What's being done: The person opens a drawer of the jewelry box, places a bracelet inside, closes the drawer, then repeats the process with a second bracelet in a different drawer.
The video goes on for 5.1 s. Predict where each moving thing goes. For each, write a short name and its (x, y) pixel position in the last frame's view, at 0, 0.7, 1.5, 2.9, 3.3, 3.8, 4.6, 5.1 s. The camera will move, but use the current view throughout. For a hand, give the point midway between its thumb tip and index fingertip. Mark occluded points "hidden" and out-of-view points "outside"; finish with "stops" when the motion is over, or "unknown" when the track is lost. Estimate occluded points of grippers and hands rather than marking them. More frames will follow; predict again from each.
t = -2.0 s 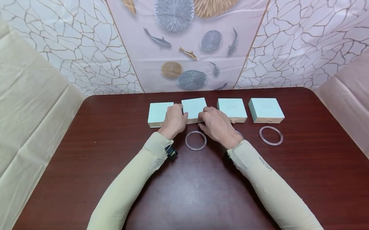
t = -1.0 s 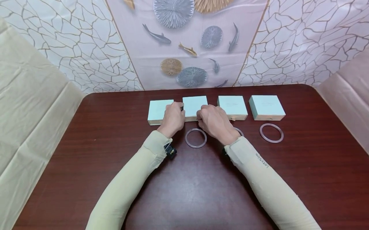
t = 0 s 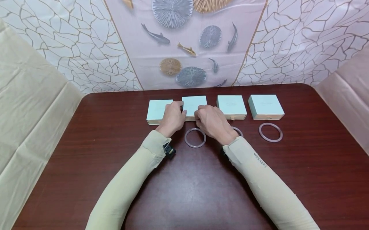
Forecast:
right hand: (203, 121) (204, 121) (205, 122) (205, 124) (204, 124) (205, 125) (207, 127) (208, 127)

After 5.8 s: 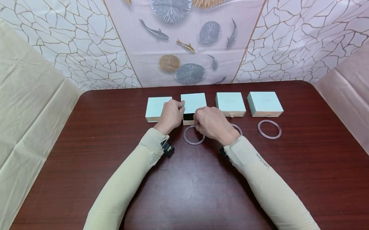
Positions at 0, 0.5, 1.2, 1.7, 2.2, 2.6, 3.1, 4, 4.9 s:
right hand: (206, 125) (207, 126) (207, 126) (207, 128) (206, 129) (207, 130) (207, 131) (206, 133) (207, 134)

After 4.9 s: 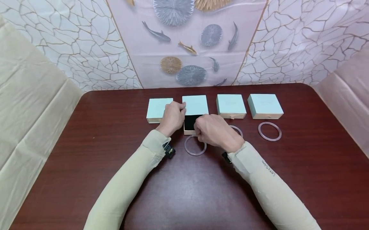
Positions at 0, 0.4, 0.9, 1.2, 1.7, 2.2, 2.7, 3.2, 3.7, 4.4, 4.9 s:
right hand: (208, 136) (207, 136) (207, 140) (208, 143) (205, 151) (207, 155) stops

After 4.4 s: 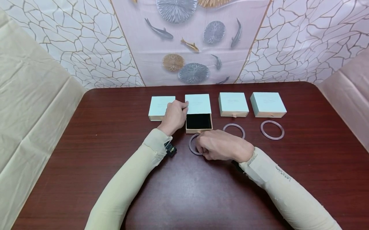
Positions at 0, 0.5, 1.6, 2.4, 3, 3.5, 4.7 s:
pale lavender bangle bracelet: (200, 144) (200, 143) (199, 142) (199, 139) (199, 136) (198, 134) (198, 129)
right hand: (212, 153) (212, 153) (210, 151) (208, 149) (208, 146) (207, 143) (208, 139)

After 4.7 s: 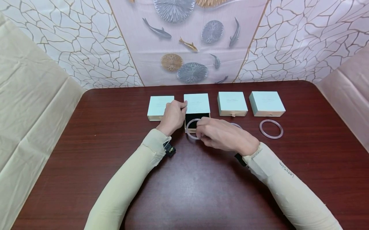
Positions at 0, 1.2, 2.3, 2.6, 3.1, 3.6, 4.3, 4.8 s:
pale lavender bangle bracelet: (197, 129) (197, 125) (197, 123) (197, 123) (197, 122) stops
right hand: (207, 139) (206, 135) (206, 132) (205, 131) (203, 130) stops

